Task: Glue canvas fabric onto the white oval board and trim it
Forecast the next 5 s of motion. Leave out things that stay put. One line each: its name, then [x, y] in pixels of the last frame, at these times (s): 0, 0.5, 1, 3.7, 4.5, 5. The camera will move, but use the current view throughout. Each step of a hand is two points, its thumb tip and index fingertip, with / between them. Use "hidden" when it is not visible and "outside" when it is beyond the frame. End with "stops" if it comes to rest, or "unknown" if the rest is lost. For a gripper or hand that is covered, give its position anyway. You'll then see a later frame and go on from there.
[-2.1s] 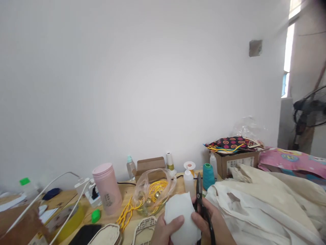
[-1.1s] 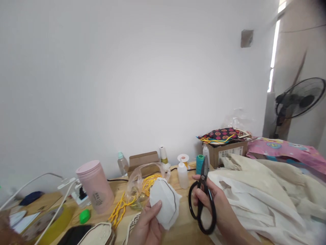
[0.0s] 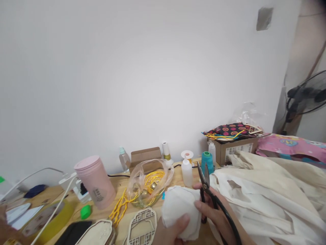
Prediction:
white fabric-covered oval board: [181, 212] [160, 200] [162, 201] [181, 221] [181, 222] [182, 201]
black scissors: [212, 200] [199, 216] [195, 216] [207, 207] [209, 212] [215, 209]
left hand: [186, 211]/[178, 189] [164, 200]/[151, 182] [166, 201]/[156, 183] unknown
right hand: [195, 198]/[194, 187] [189, 222]/[184, 214] [188, 219]/[185, 224] [191, 213]/[196, 210] [193, 209]/[194, 200] [197, 201]/[200, 197]

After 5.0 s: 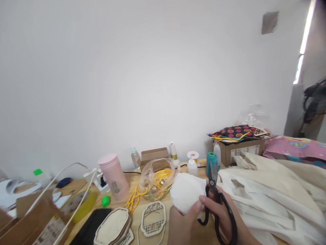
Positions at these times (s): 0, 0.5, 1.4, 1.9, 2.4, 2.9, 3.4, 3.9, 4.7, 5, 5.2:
white fabric-covered oval board: [187, 193] [169, 189] [170, 193] [180, 197] [191, 193] [198, 183] [175, 197] [171, 195] stops
black scissors: [216, 201] [202, 203] [201, 209] [211, 198] [219, 195] [226, 192] [209, 200] [205, 212] stops
left hand: [198, 200]/[195, 195] [180, 191]/[171, 182] [175, 192]/[166, 180] [185, 196]/[174, 183] [186, 197]/[183, 199] [177, 192]/[178, 191] [178, 193]/[169, 179] [172, 192]/[162, 179] [173, 192]/[164, 180] stops
right hand: [200, 193]/[203, 191] [194, 207]/[190, 201] [192, 209]/[191, 218] [196, 196]/[197, 195] [202, 189]/[210, 194] [209, 182]/[213, 184] [195, 202]/[197, 197] [192, 212]/[193, 213] [191, 212]/[199, 226] stops

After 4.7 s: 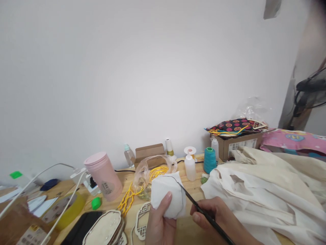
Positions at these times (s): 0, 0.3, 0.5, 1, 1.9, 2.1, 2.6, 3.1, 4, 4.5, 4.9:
left hand: [170, 192]/[160, 179] [170, 192]/[161, 179] [171, 192]/[161, 178] [169, 191]/[160, 177] [166, 191]/[161, 176] [166, 191]/[163, 175] [169, 193]/[163, 177] [168, 192]/[163, 175] [168, 193]/[162, 177] [169, 193]/[167, 179] [170, 194]/[167, 178]
right hand: [190, 214]/[198, 229] [190, 212]/[200, 228] [190, 213]/[199, 226] [190, 211]/[202, 222] [194, 227]/[196, 220] [197, 234]/[194, 220] [192, 214]/[200, 225] [191, 216]/[202, 226] [196, 215]/[209, 223] [199, 222]/[198, 220] [201, 230]/[198, 219]

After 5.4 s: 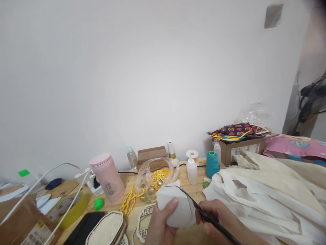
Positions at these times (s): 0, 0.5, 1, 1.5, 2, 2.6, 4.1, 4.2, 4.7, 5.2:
white fabric-covered oval board: [176, 206] [175, 205] [176, 206] [173, 201] [170, 199] [177, 207] [183, 210] [183, 210] [183, 211] [179, 208]
black scissors: [208, 217] [208, 216] [210, 217] [211, 205] [211, 205] [212, 219] [217, 216] [217, 216] [219, 214] [215, 215]
left hand: [177, 196]/[172, 183] [175, 194]/[170, 184] [177, 197]/[171, 184] [175, 195]/[170, 181] [172, 192]/[167, 184] [177, 196]/[174, 185] [186, 201]/[184, 195] [186, 201]/[184, 195] [186, 202]/[185, 197] [182, 200]/[176, 190]
right hand: [201, 233]/[202, 229] [200, 224]/[204, 229] [199, 225]/[209, 232] [204, 197]/[199, 208] [197, 207]/[200, 211] [196, 221]/[202, 224] [198, 217]/[213, 225] [198, 217]/[213, 223] [201, 218]/[216, 222] [199, 216]/[213, 225]

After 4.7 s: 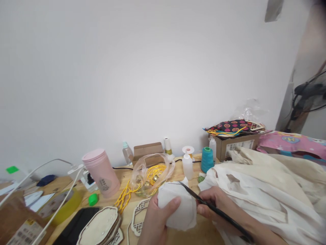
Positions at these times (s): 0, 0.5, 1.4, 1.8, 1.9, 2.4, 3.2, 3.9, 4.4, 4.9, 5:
white fabric-covered oval board: [177, 205] [173, 202] [168, 197] [172, 199] [172, 199] [170, 201] [168, 201] [173, 204] [159, 195] [165, 200] [169, 203]
black scissors: [211, 208] [208, 208] [201, 209] [204, 209] [204, 209] [206, 210] [206, 210] [206, 207] [210, 196] [209, 212] [208, 211]
left hand: [180, 197]/[179, 192] [176, 195]/[170, 185] [169, 189]/[168, 180] [174, 190]/[167, 177] [175, 191]/[167, 177] [173, 190]/[167, 178] [170, 191]/[161, 178] [176, 195]/[174, 179] [162, 186]/[157, 176] [170, 192]/[164, 177] [174, 193]/[166, 179]
right hand: [194, 211]/[208, 215] [193, 210]/[206, 217] [196, 214]/[192, 217] unknown

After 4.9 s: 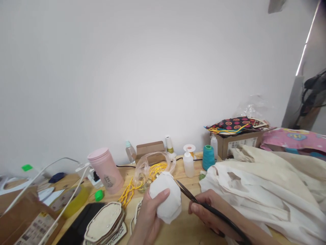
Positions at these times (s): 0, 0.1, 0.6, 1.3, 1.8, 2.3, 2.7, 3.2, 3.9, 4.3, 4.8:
white fabric-covered oval board: [166, 197] [169, 199] [176, 202] [175, 202] [173, 200] [174, 203] [173, 204] [169, 201] [167, 200] stops
left hand: [170, 188]/[165, 175] [174, 190]/[167, 176] [179, 193]/[173, 178] [179, 194]/[171, 179] [178, 194]/[176, 186] [179, 197]/[176, 186] [179, 199]/[175, 186] [176, 195]/[171, 184] [173, 194]/[170, 183] [173, 194]/[170, 184] [171, 192]/[169, 183]
right hand: [191, 203]/[198, 217] [191, 204]/[202, 220] [189, 203]/[203, 215] [189, 205]/[204, 213] [194, 212]/[194, 214] [192, 205]/[198, 218] [191, 210]/[205, 217] [196, 210]/[195, 219] [191, 207]/[194, 221] [192, 201]/[195, 216] [189, 206]/[201, 219]

